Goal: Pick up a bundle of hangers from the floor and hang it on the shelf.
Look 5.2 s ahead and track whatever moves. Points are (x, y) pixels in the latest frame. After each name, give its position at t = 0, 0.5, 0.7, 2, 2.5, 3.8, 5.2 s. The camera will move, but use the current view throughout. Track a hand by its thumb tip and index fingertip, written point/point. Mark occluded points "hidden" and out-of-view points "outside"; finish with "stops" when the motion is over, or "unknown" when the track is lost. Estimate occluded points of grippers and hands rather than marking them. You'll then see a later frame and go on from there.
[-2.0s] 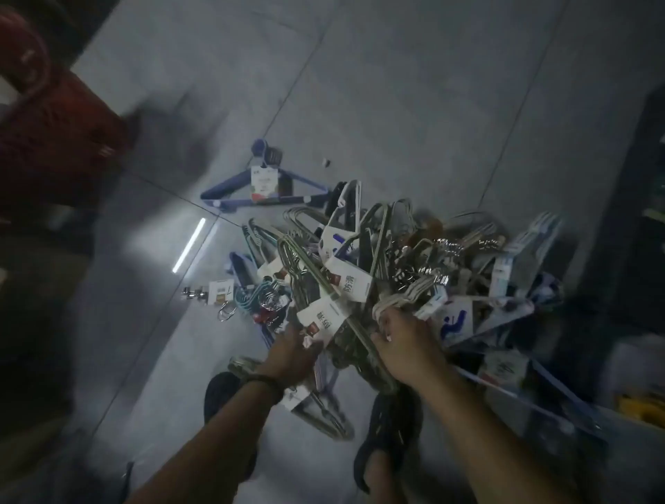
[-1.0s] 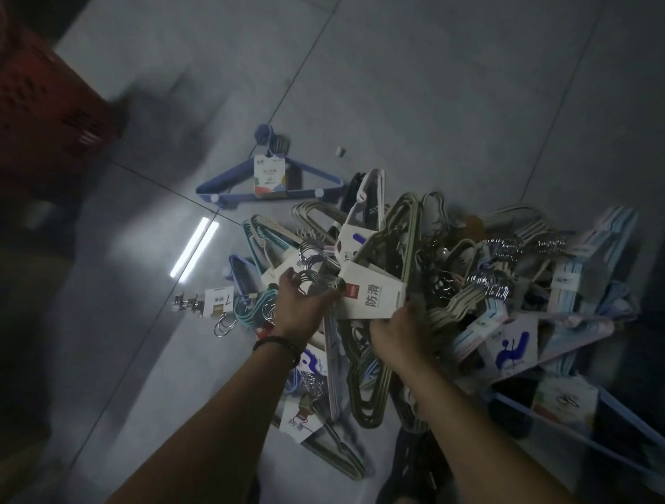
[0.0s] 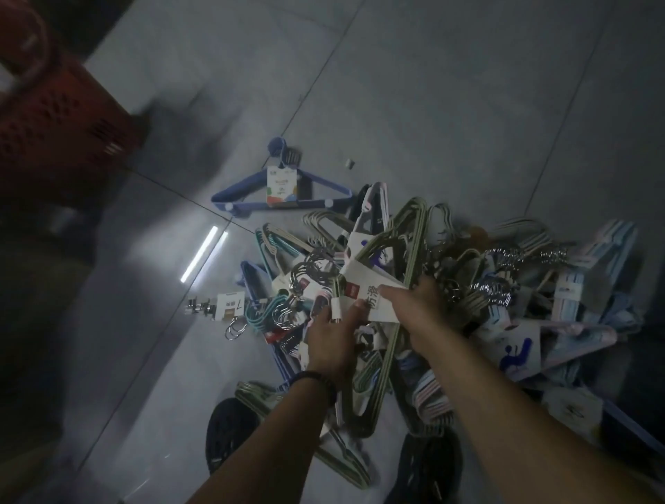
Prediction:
olive green hanger bundle: (380, 307) (430, 294) hidden hidden hidden hidden hidden
left hand: (360, 302)/(356, 301) (382, 282)/(373, 290) unknown
right hand: (380, 292)/(397, 281) (447, 228)/(587, 49) unknown

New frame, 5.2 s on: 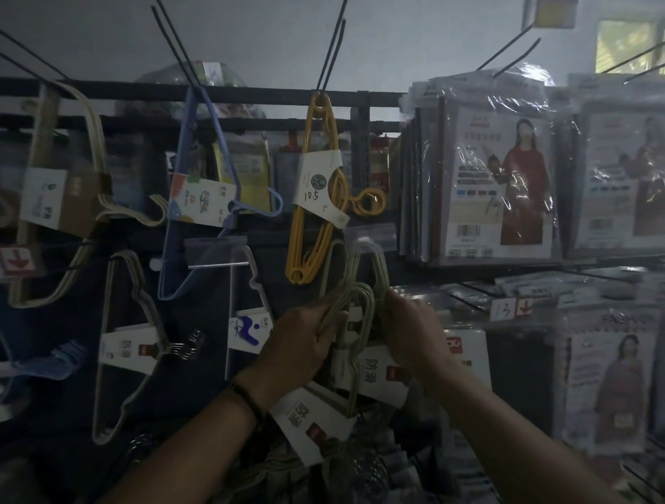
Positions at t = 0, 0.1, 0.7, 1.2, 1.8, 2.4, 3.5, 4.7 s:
olive green hanger bundle: (374, 364) (376, 367) (380, 352) (407, 357) (387, 374) (393, 366) (352, 318) (340, 322)
olive green hanger bundle: (317, 405) (313, 418) (312, 400) (339, 393) (308, 339) (313, 336) (326, 332) (370, 363)
left hand: (343, 312)/(349, 294) (347, 320)/(355, 300) (339, 293)/(354, 290) (346, 284)/(360, 298) (324, 227)/(338, 251) (332, 208)/(350, 215) (335, 218)/(344, 237) (326, 254)/(355, 208)
right hand: (375, 308)/(376, 311) (376, 312)/(378, 315) (371, 278)/(378, 301) (379, 271)/(379, 303) (384, 306)/(387, 317) (390, 294)/(393, 299) (355, 285)/(364, 285) (381, 309)/(389, 301)

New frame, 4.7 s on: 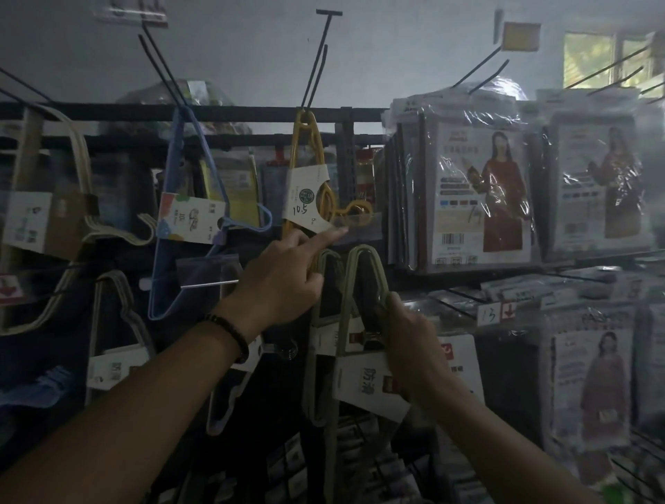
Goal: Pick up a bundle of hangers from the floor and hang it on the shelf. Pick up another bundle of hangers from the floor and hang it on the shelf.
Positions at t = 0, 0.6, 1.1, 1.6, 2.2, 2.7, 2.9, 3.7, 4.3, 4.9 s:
olive green hanger bundle: (364, 374) (352, 368) (336, 346) (336, 339) stops
left hand: (317, 269)/(344, 223) (324, 290)/(342, 227) (325, 295)/(341, 229) (287, 374)/(288, 336) unknown
right hand: (372, 320)/(380, 311) (365, 309)/(363, 305) (349, 300)/(355, 299) (273, 378)/(273, 367) unknown

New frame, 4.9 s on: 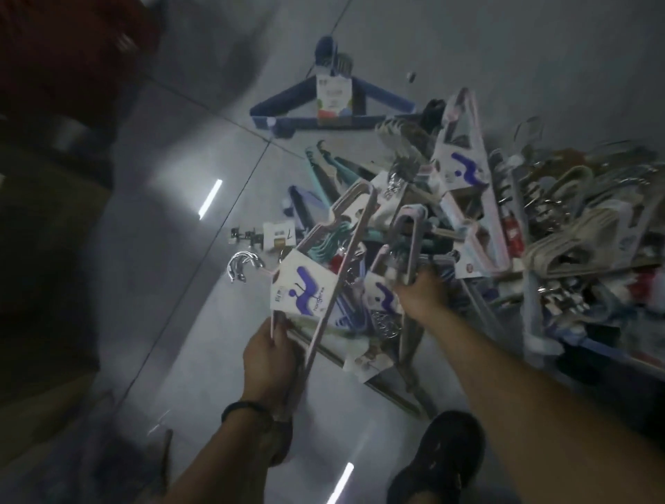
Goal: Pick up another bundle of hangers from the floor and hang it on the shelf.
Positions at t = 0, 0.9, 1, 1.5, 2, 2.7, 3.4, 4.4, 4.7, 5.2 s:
pink and blue hanger bundle: (317, 286) (410, 259) (427, 260) hidden hidden hidden hidden hidden hidden hidden
pink and blue hanger bundle: (395, 286) (461, 260) (484, 259) hidden hidden hidden hidden hidden hidden hidden
left hand: (277, 312)/(295, 325) (375, 300)/(390, 307) (393, 305)/(397, 297) unknown
right hand: (389, 277)/(405, 273) (456, 253)/(448, 266) (475, 257)/(462, 257) unknown

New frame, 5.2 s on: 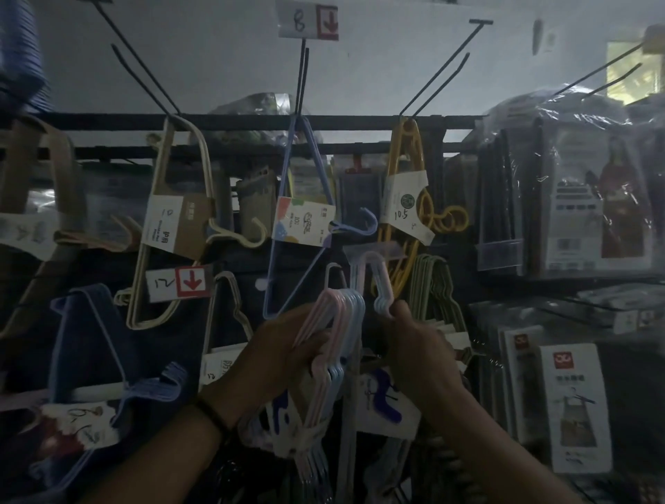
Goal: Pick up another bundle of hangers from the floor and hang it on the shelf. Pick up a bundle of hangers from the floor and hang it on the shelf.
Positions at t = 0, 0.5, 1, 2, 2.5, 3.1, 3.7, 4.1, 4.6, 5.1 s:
pink and blue hanger bundle: (376, 390) (359, 372) (340, 353) (317, 298) (317, 298) hidden hidden hidden hidden hidden
pink and blue hanger bundle: (306, 395) (298, 402) (288, 408) (357, 396) (355, 380) (343, 358) hidden hidden hidden hidden
left hand: (329, 326)/(338, 294) (320, 329)/(334, 315) (298, 325)/(310, 325) (350, 365)/(330, 306) (344, 358)/(339, 314) (337, 377)/(335, 340) unknown
right hand: (384, 334)/(389, 314) (361, 321)/(361, 314) (349, 321)/(347, 306) (373, 341)/(375, 324) (364, 335)/(367, 320) (350, 327)/(364, 307) outside unknown

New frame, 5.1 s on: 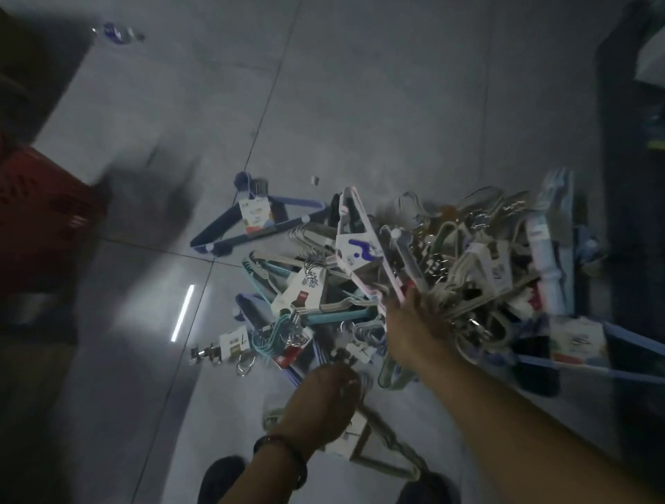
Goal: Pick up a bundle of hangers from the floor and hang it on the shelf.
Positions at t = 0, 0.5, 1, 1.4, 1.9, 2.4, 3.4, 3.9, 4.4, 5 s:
pink and blue hanger bundle: (366, 253) (376, 265) (306, 391) (283, 487) outside (338, 433) outside hidden hidden hidden
olive green hanger bundle: (351, 436) (351, 436) (351, 436) (351, 436) (351, 436) (351, 436) outside hidden hidden hidden
left hand: (353, 379)/(356, 380) (341, 392)/(345, 405) (320, 391)/(331, 374) (309, 469)/(309, 459) (277, 503)/(295, 486) (313, 446)/(291, 460) (297, 503)/(307, 493) unknown
right hand: (395, 332)/(394, 290) (395, 270)/(400, 272) (357, 482)/(365, 483) outside outside/(307, 462) (358, 431)/(357, 420) outside/(303, 487) unknown

